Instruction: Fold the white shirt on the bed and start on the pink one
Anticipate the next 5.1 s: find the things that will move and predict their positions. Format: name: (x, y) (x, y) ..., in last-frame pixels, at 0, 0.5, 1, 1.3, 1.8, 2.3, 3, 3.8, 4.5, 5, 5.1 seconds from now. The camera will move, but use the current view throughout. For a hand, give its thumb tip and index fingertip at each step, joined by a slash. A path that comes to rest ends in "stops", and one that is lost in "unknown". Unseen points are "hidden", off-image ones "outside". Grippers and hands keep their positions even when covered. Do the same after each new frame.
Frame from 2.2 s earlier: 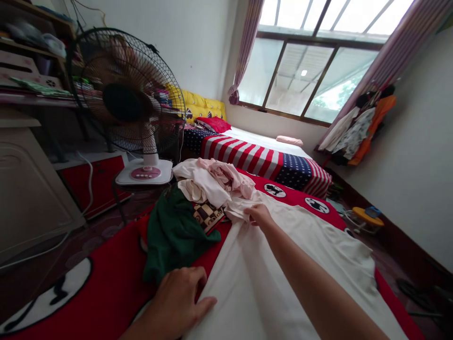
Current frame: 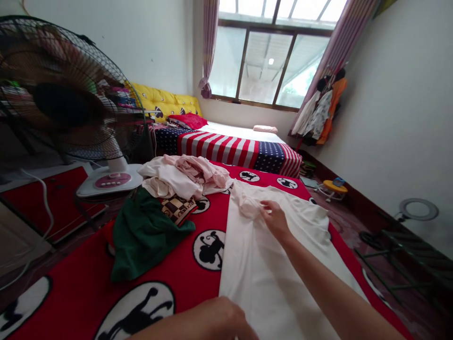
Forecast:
white T-shirt with pink print: (280, 264) (288, 244) (285, 243) (285, 242) (283, 239) (286, 241) (273, 238) (272, 248) (289, 287) (294, 287) (295, 285)
left hand: outside (254, 196)/(251, 197) (266, 198)/(265, 199) (257, 193)/(259, 194) (249, 186)/(247, 183) (249, 204)/(247, 194) (251, 205)/(249, 195) (252, 205)/(249, 195) (247, 228)/(250, 220) (257, 233)/(250, 225) (253, 227)/(249, 226)
right hand: (260, 211)/(259, 207) (244, 255)/(240, 251) (244, 254)/(241, 251) (244, 255)/(241, 251) (244, 256)/(241, 252) (252, 250)/(247, 239) (268, 201)/(266, 200) (260, 218)/(261, 212) outside outside outside

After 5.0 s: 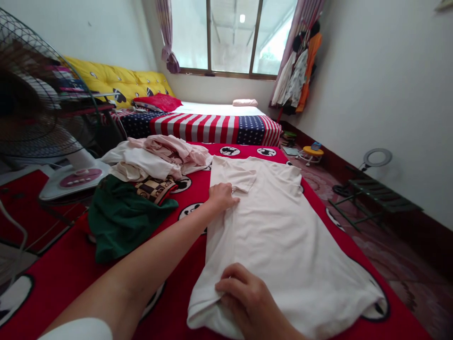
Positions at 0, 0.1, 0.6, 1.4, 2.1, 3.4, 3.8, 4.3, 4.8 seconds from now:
white T-shirt with pink print: (269, 231) (270, 230) (271, 234) (272, 235) (274, 244) (263, 191) (265, 193) (262, 193) (262, 201)
left hand: (239, 198)/(232, 193) (234, 194)/(231, 194) (238, 184)/(236, 187) (209, 285)/(203, 291) outside (243, 195)/(231, 183) unknown
right hand: (226, 295)/(215, 298) (226, 294)/(216, 296) (251, 289)/(238, 286) outside/(248, 335) (244, 328)/(242, 321) (225, 161)/(226, 161) (229, 161)/(230, 163) (217, 161)/(215, 162) (244, 170)/(248, 171)

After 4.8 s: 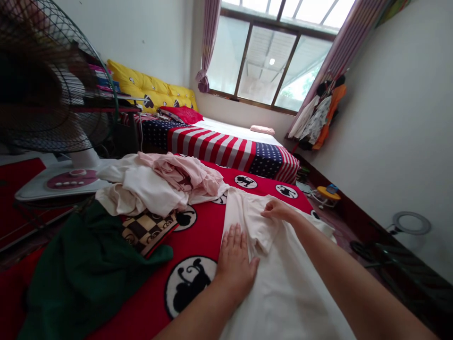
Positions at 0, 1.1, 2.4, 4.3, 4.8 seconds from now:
white T-shirt with pink print: (283, 269) (277, 277) (283, 296) (259, 291) (262, 291)
right hand: (261, 213)/(266, 215) (263, 211)/(262, 203) (301, 229)/(299, 225) unknown

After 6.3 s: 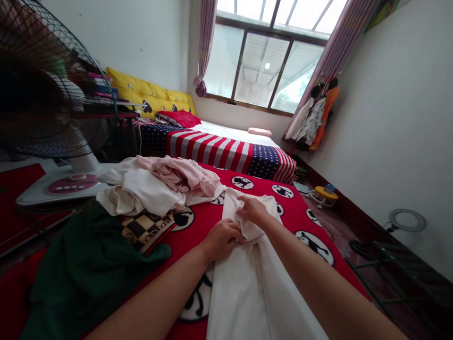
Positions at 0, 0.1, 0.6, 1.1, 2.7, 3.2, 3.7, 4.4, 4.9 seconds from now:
white T-shirt with pink print: (248, 269) (248, 270) (255, 286) outside outside outside (284, 339) (250, 284) (250, 280)
left hand: (235, 241)/(245, 247) (235, 240)/(245, 246) (230, 226)/(241, 222) (248, 256)/(255, 245) outside unknown
right hand: (241, 211)/(238, 203) (241, 209)/(240, 207) (261, 232)/(257, 221) outside outside unknown

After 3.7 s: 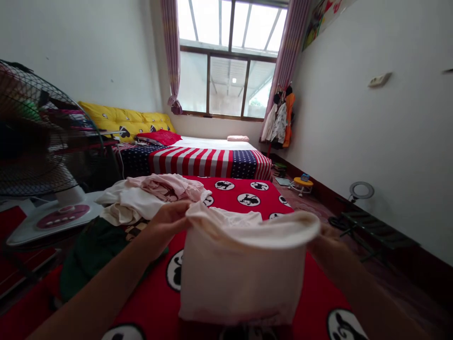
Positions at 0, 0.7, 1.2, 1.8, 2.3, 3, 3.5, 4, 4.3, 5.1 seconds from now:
white T-shirt with pink print: (244, 264) (236, 254) (236, 254) (233, 252) (231, 250) (230, 239) (227, 242) (222, 228) (194, 263) (201, 265)
left hand: (202, 209)/(206, 206) (212, 213)/(213, 205) (233, 237)/(231, 220) (208, 297)/(212, 261) (209, 274)/(214, 274) (211, 272)/(217, 270) (210, 274)/(216, 272) (199, 265)/(197, 262) (168, 246)/(185, 236) (186, 250)/(183, 237)
right hand: (290, 219)/(277, 217) (256, 223)/(255, 215) (244, 229)/(247, 217) (240, 283)/(239, 254) (240, 324)/(234, 323) (242, 289)/(237, 279) (241, 286)/(241, 257) (234, 234)/(232, 240) (202, 238)/(199, 233) (237, 245)/(235, 240)

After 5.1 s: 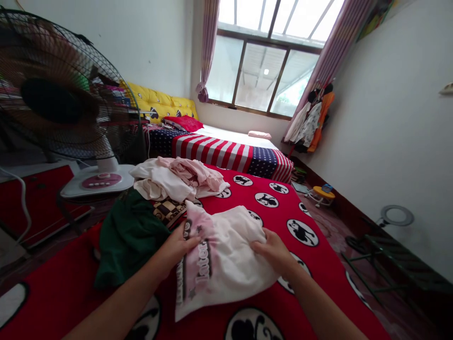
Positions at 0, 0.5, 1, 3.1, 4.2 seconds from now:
white T-shirt with pink print: (225, 255) (281, 263) (288, 195) (284, 198) (284, 198)
pale pink shirt: (195, 175) (195, 175) (195, 175) (221, 226) (232, 240)
left hand: (207, 236)/(203, 223) (253, 244)/(252, 234) (266, 186)/(253, 183) (240, 300)/(250, 280) (210, 271)/(219, 267)
right hand: (254, 243)/(252, 237) (313, 251)/(306, 239) (306, 198)/(312, 196) (283, 236)/(263, 235) (304, 249)/(303, 240)

